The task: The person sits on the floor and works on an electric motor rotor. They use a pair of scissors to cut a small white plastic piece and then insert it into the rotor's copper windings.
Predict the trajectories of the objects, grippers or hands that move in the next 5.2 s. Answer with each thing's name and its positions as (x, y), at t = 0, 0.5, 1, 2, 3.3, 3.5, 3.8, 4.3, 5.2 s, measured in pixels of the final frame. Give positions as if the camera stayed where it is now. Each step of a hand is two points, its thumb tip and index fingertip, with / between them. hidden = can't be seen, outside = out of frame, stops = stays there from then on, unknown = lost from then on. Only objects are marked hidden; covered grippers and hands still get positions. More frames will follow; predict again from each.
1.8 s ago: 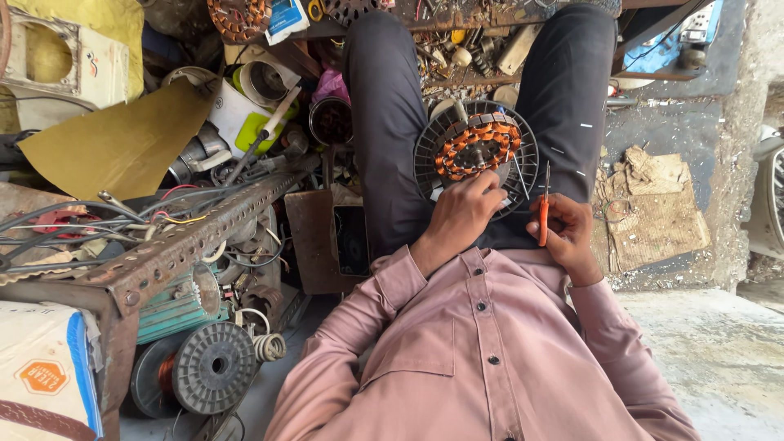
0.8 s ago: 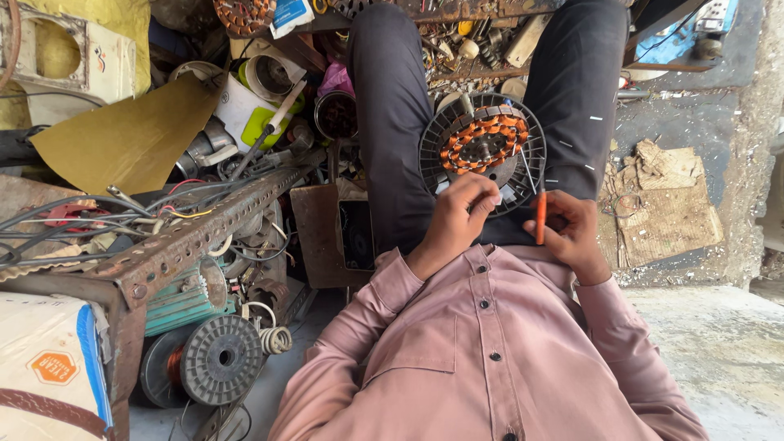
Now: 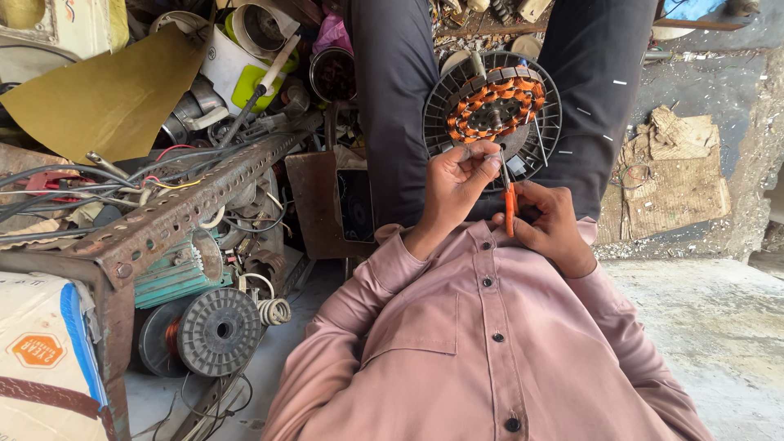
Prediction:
orange-handled scissors: (510, 198) (513, 201) (515, 203) (515, 200) (572, 178) (566, 178) (543, 191) (520, 200) (520, 200)
small white plastic piece: (500, 156) (502, 156) (500, 157) (505, 158) hidden hidden (519, 161) (510, 156) (509, 160)
left hand: (497, 162)/(499, 149) (501, 159)/(494, 154) (499, 161)/(493, 152) (503, 162)/(497, 160) (508, 175)/(511, 160) (519, 165)/(535, 149) (515, 160)/(516, 145) (506, 163)/(497, 136) (505, 162)/(496, 145)
right hand: (498, 217)/(505, 199) (501, 221)/(509, 200) (503, 222)/(511, 206) (504, 219)/(514, 202) (549, 192)/(560, 178) (548, 193)/(558, 177) (531, 207)/(543, 188) (507, 220)/(514, 199) (506, 216)/(521, 208)

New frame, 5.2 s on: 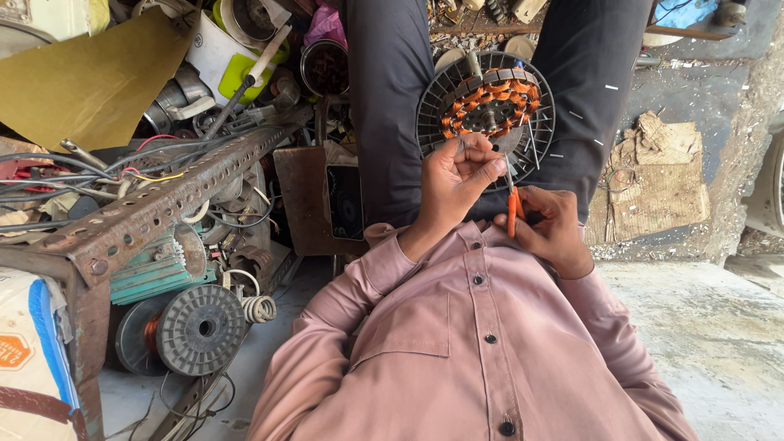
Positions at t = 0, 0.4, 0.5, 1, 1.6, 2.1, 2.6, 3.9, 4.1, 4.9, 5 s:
orange-handled scissors: (513, 201) (519, 200) (518, 201) (508, 200) (508, 198) (564, 173) (544, 182) (508, 201) stops
small white plastic piece: (503, 160) (496, 159) (495, 157) (500, 161) (494, 159) (512, 161) (530, 164) (498, 160) stops
left hand: (500, 162)/(491, 144) (490, 160)/(492, 152) (489, 159)/(490, 154) (497, 163)/(497, 161) (490, 164)/(487, 161) (498, 175)/(502, 158) (523, 164)/(523, 160) (496, 165)/(496, 158) (492, 161)/(493, 148) (499, 160)/(497, 159) (498, 160)/(496, 158)
right hand: (499, 217)/(514, 209) (505, 217)/(514, 202) (504, 219)/(513, 202) (496, 220)/(505, 199) (501, 213)/(514, 205) (545, 188)/(555, 174) (533, 201)/(544, 186) (496, 218)/(509, 211) (499, 214)/(513, 209) (496, 219)/(506, 201) (496, 219)/(506, 201)

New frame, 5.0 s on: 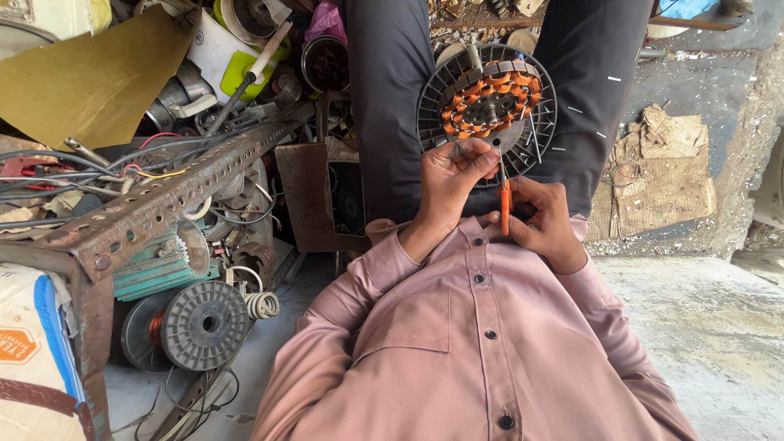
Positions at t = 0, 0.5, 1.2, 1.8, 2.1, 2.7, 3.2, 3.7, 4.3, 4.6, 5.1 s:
orange-handled scissors: (505, 196) (507, 197) (566, 125) (545, 119) stops
motor rotor with copper windings: (490, 99) (490, 99) (490, 99) (490, 99) (490, 99) (490, 99) (490, 99) (490, 99) (490, 99) (490, 99) (499, 116)
small white plastic piece: (497, 151) (497, 151) (480, 152) (477, 133) (484, 130) (489, 135) (492, 125) (493, 134) (489, 116) (481, 105) (488, 79)
left hand: (495, 155)/(493, 154) (494, 157)/(493, 155) (476, 153)/(475, 146) (465, 128)/(439, 119) (473, 123)/(443, 112) (480, 135)/(449, 126) (486, 124)/(479, 122) (488, 120)/(484, 122) (488, 103)/(482, 103) (477, 91)/(472, 81) (476, 101)/(466, 80)
right hand: (493, 214)/(503, 196) (493, 215)/(502, 201) (558, 136)/(575, 121) (506, 124)/(500, 123) (500, 133)/(494, 133) (488, 145)/(493, 135) (506, 132)/(497, 117) (501, 143)/(497, 140) (499, 124)/(499, 120) (505, 108)/(508, 99) (501, 91)/(494, 73)

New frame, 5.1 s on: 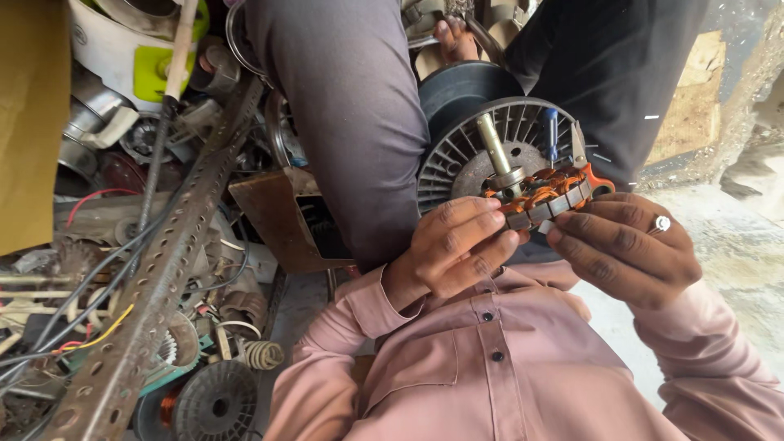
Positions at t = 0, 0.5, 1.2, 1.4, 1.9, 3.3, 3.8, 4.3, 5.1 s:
small white plastic piece: (545, 227) (529, 226) (517, 227) (512, 225) hidden hidden hidden hidden hidden
small white plastic piece: hidden hidden hidden hidden hidden hidden (459, 251) (518, 278) (594, 347)
left hand: (523, 237)/(516, 233) (516, 235)/(522, 230) (514, 238)/(517, 229) (515, 242)/(515, 230) (500, 224)/(479, 173) (521, 185)/(517, 146) (431, 275)/(425, 271) (517, 322)/(506, 309) (602, 375)/(594, 363)
right hand: (562, 243)/(557, 230) (535, 217)/(540, 221) (529, 219)/(527, 216) (527, 217)/(520, 215) (526, 216)/(520, 214) (562, 209)/(583, 176) (471, 266)/(468, 254) (525, 280)/(525, 274) (595, 336)/(587, 325)

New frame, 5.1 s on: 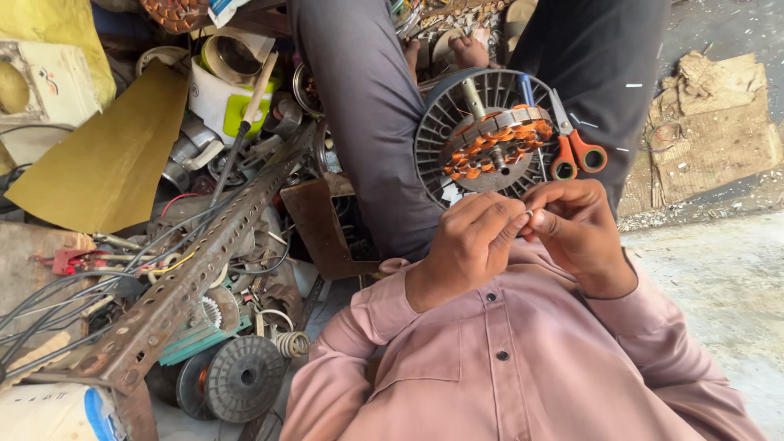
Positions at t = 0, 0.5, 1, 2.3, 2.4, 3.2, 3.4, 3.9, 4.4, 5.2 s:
motor rotor with copper windings: (496, 141) (496, 141) (496, 141) (496, 141) (496, 141) (498, 157) (505, 159) (505, 165) (504, 161) (504, 157)
small white plastic piece: (528, 213) (530, 229) (523, 216) (514, 210) (510, 206) (483, 125) (479, 132) (477, 136) (464, 127) hidden
left hand: (524, 216)/(518, 210) (528, 233)/(521, 224) (515, 211)/(516, 201) (511, 212)/(505, 205) (508, 209)/(503, 202) (463, 151)/(445, 126) (456, 150)/(453, 137) (459, 153)/(459, 135) (464, 153)/(460, 133) (457, 151)/(458, 137)
right hand: (537, 217)/(531, 211) (536, 229)/(531, 227) (522, 222)/(526, 212) (515, 208)/(516, 206) (513, 204)/(514, 200) (491, 119)/(490, 119) (488, 123)/(486, 125) (485, 131)/(481, 125) (469, 124)/(471, 116) (466, 123)/(459, 112)

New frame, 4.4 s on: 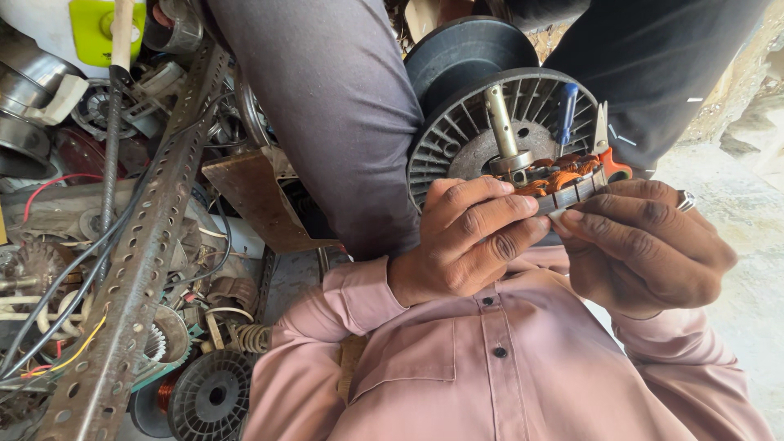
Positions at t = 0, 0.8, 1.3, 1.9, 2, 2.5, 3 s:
motor rotor with copper windings: (551, 186) (549, 184) (543, 189) (524, 183) (524, 179) (518, 171) (518, 169)
left hand: (539, 235)/(546, 221) (530, 234)/(539, 220) (532, 209)/(525, 126) (530, 198)/(518, 149) (530, 189)/(522, 148) (515, 168)/(465, 107) (524, 178)/(488, 134)
right hand: (561, 206)/(572, 206) (560, 209)/(556, 202) (554, 205)/(565, 203) (557, 210)/(581, 188) (558, 204)/(580, 181) (554, 198)/(589, 167) (552, 184)/(597, 144)

